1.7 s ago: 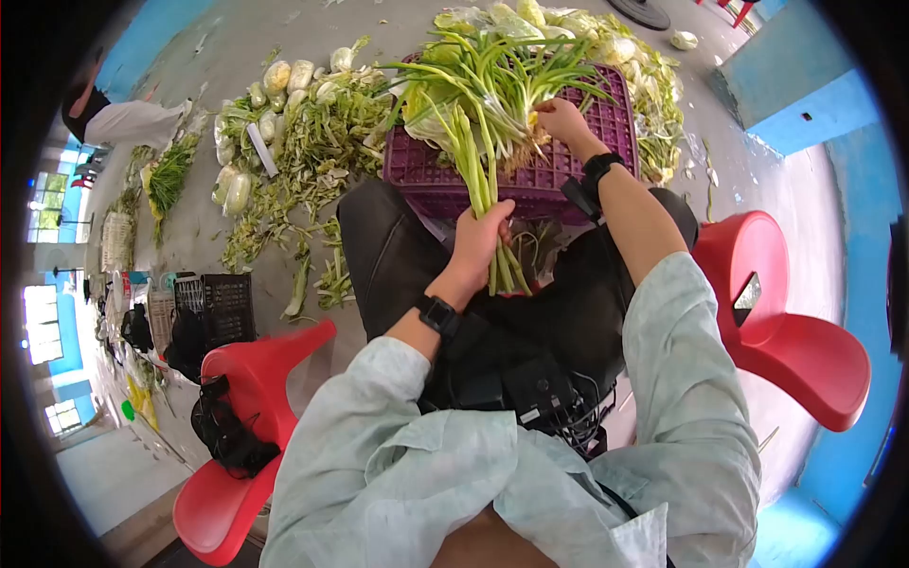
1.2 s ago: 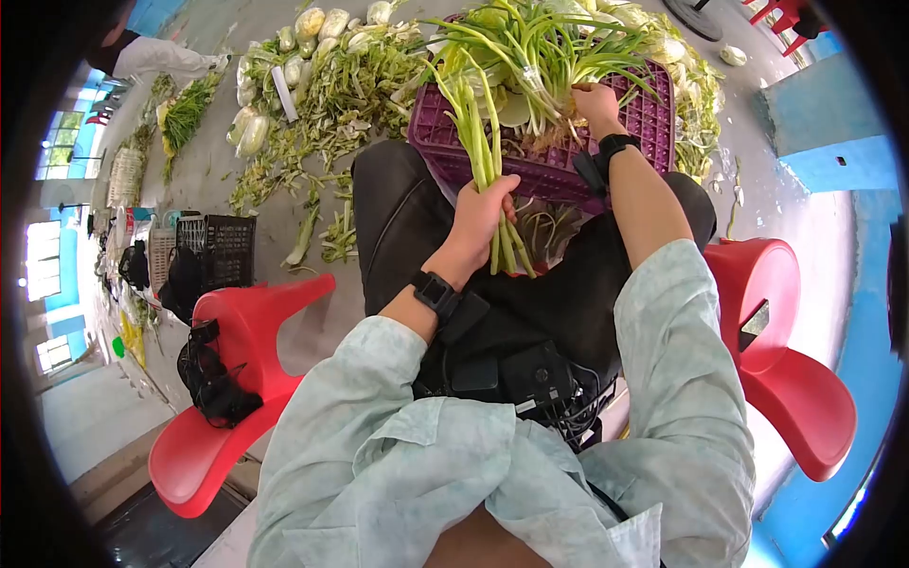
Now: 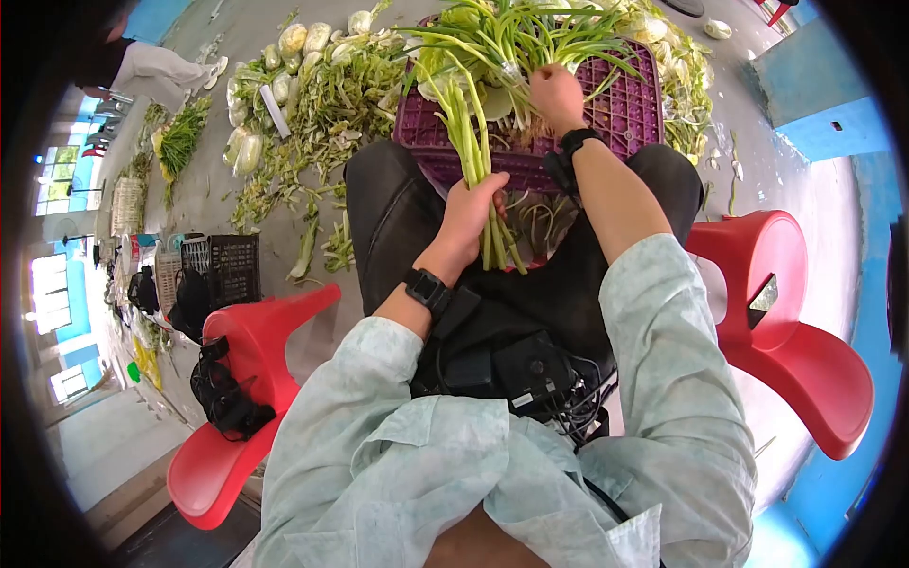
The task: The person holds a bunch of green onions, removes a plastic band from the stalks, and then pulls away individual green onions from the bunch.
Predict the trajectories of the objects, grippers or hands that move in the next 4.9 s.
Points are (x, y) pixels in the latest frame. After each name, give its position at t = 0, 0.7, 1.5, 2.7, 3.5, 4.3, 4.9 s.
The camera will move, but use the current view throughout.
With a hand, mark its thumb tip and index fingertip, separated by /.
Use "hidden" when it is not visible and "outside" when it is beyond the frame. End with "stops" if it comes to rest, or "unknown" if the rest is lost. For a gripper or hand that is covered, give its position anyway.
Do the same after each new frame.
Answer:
bunch of long pale green stalks: (474, 162) (479, 158) (494, 158) stops
bunch of green onions with roots: (565, 60) (586, 66) (604, 100) (633, 91) (599, 100) (597, 102) (605, 83)
right hand: (535, 76)/(538, 74) (595, 70)/(598, 79) (611, 119)/(624, 112) (600, 117)/(631, 115) (610, 129)/(609, 130) (606, 106)/(605, 111) (604, 78)/(595, 81)

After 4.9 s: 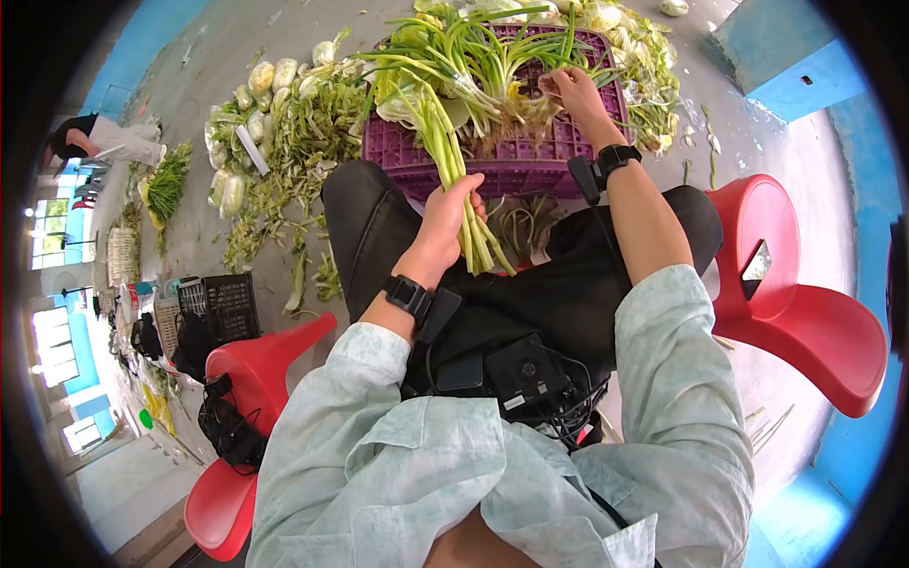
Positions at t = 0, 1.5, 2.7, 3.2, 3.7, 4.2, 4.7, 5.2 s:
bunch of green onions with roots: (557, 77) (594, 103) (595, 105) (589, 100) (603, 106) (588, 93) (573, 109) (574, 112)
clear plastic band: hidden hidden hidden hidden (604, 120) (584, 84) (565, 51) (535, 100)
right hand: (555, 71)/(548, 77) (599, 118)/(613, 121) (576, 132)/(577, 133) (583, 108)/(582, 113) (620, 110)/(625, 110) (580, 83)/(581, 76) (573, 62)/(577, 55) (536, 75)/(536, 59)

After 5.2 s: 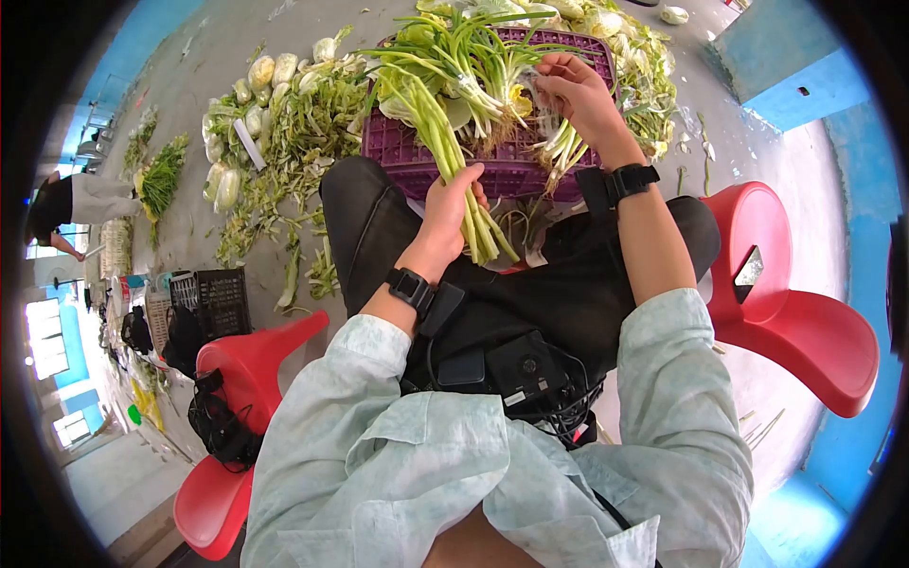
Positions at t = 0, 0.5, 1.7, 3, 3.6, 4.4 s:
bunch of long pale green stalks: (449, 160) (441, 157) (431, 161) (445, 160) (449, 159) (454, 164)
clear plastic band: (540, 102) (498, 166) (487, 167) (500, 167) (509, 158) (500, 165)
right hand: (542, 78)/(542, 62) (487, 157)/(472, 139) (488, 142)/(486, 154) (485, 126)/(490, 131) (492, 110)/(496, 116) (487, 115)/(493, 121)

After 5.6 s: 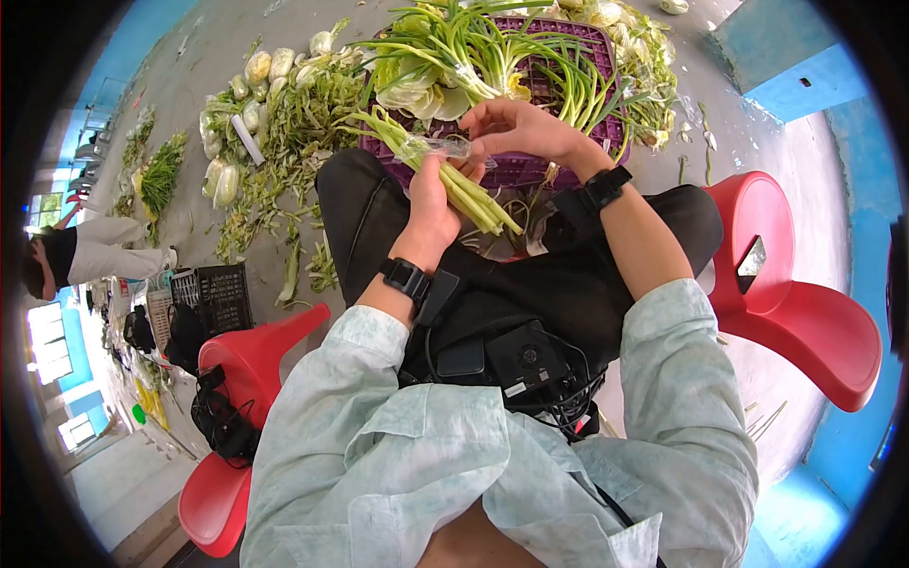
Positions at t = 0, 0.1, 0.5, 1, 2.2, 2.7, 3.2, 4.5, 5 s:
clear plastic band: (449, 146) (452, 148) (455, 141) (466, 140) (499, 159) (497, 159) (501, 156) (509, 161) (489, 168)
left hand: (442, 148)/(462, 144) (442, 149)/(460, 147) (447, 150)/(462, 152) (446, 152)/(456, 158) (462, 156)/(453, 158) (466, 165)/(458, 155) (483, 171)/(470, 157) (459, 150)/(465, 159) (457, 150)/(466, 155)
right hand: (475, 144)/(467, 134) (476, 156)/(465, 144) (469, 135)/(473, 136) (473, 118)/(478, 123) (482, 136)/(482, 136) (486, 138)/(487, 135) (488, 137)/(497, 132) (490, 129)/(493, 132) (478, 145)/(481, 149)

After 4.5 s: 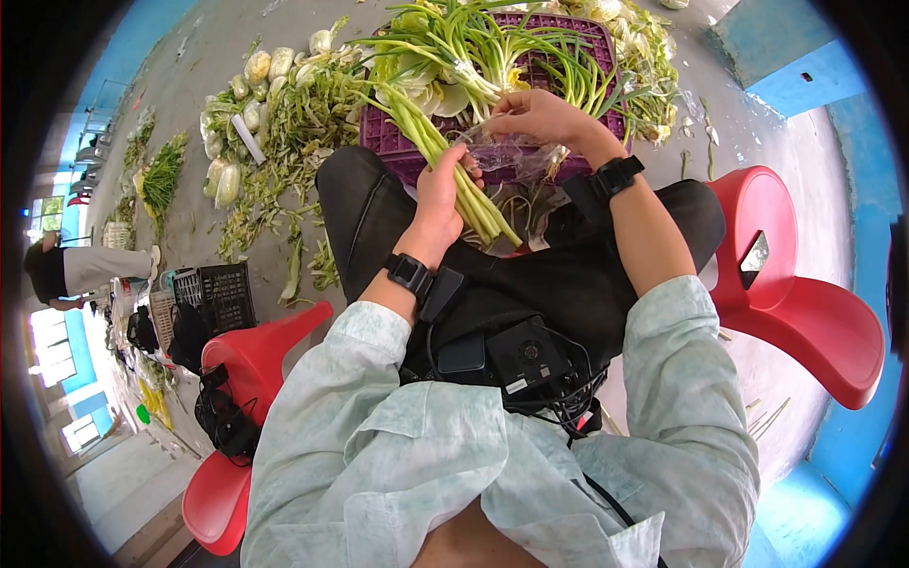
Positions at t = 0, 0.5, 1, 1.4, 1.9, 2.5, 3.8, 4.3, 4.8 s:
bunch of long pale green stalks: (439, 155) (438, 160) (450, 155) (459, 153) (461, 149) (454, 151) (477, 127) (470, 134) (469, 138)
clear plastic band: (508, 156) (489, 164) (483, 169) (478, 159) (484, 152) (480, 159) (473, 144) (471, 146) (468, 149)
left hand: (459, 146)/(465, 155) (457, 146)/(466, 151) (451, 133)/(476, 140) (473, 156)/(483, 147) (461, 140)/(478, 140) (458, 142)/(475, 137) (464, 144)/(494, 143) (477, 156)/(491, 143) (481, 161)/(490, 158)
right hand: (489, 125)/(493, 128) (477, 141)/(480, 145) (472, 148)/(477, 150) (479, 145)/(485, 142) (493, 134)/(496, 118) (476, 150)/(475, 145) (482, 132)/(481, 143) (476, 134)/(473, 152) (474, 139)/(470, 152)

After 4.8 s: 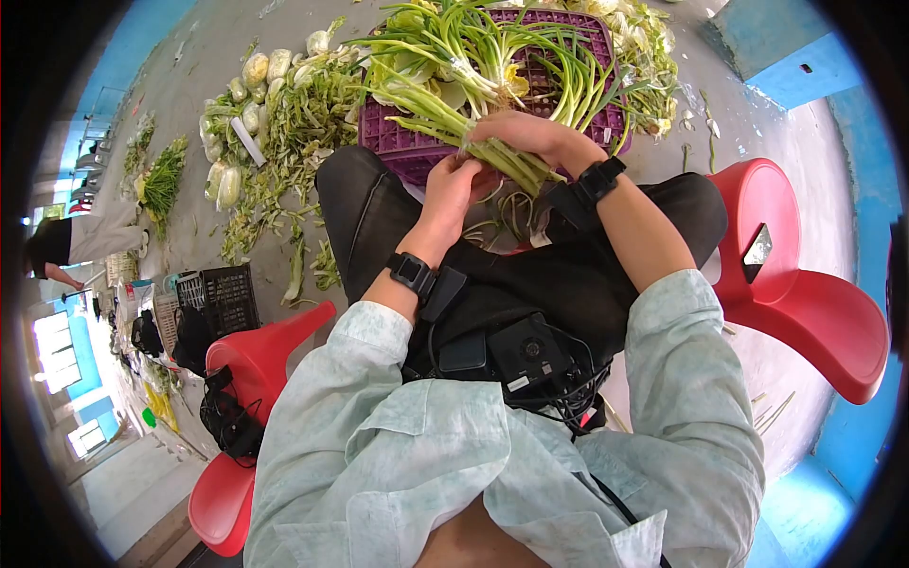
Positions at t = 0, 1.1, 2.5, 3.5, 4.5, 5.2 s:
bunch of long pale green stalks: (467, 135) (499, 101) (518, 90) stops
clear plastic band: (466, 146) (480, 139) (482, 133) (477, 135) (485, 137) (476, 134)
left hand: (480, 158)/(489, 154) (469, 154)/(466, 161) (451, 144)/(445, 145) (451, 147)/(447, 149) (456, 144)/(456, 149) (440, 144)/(443, 147)
right hand: (472, 136)/(468, 150) (495, 111)/(496, 113) (506, 101)/(516, 97) (507, 103)/(520, 96) (508, 109)/(528, 96) (511, 102)/(515, 106)

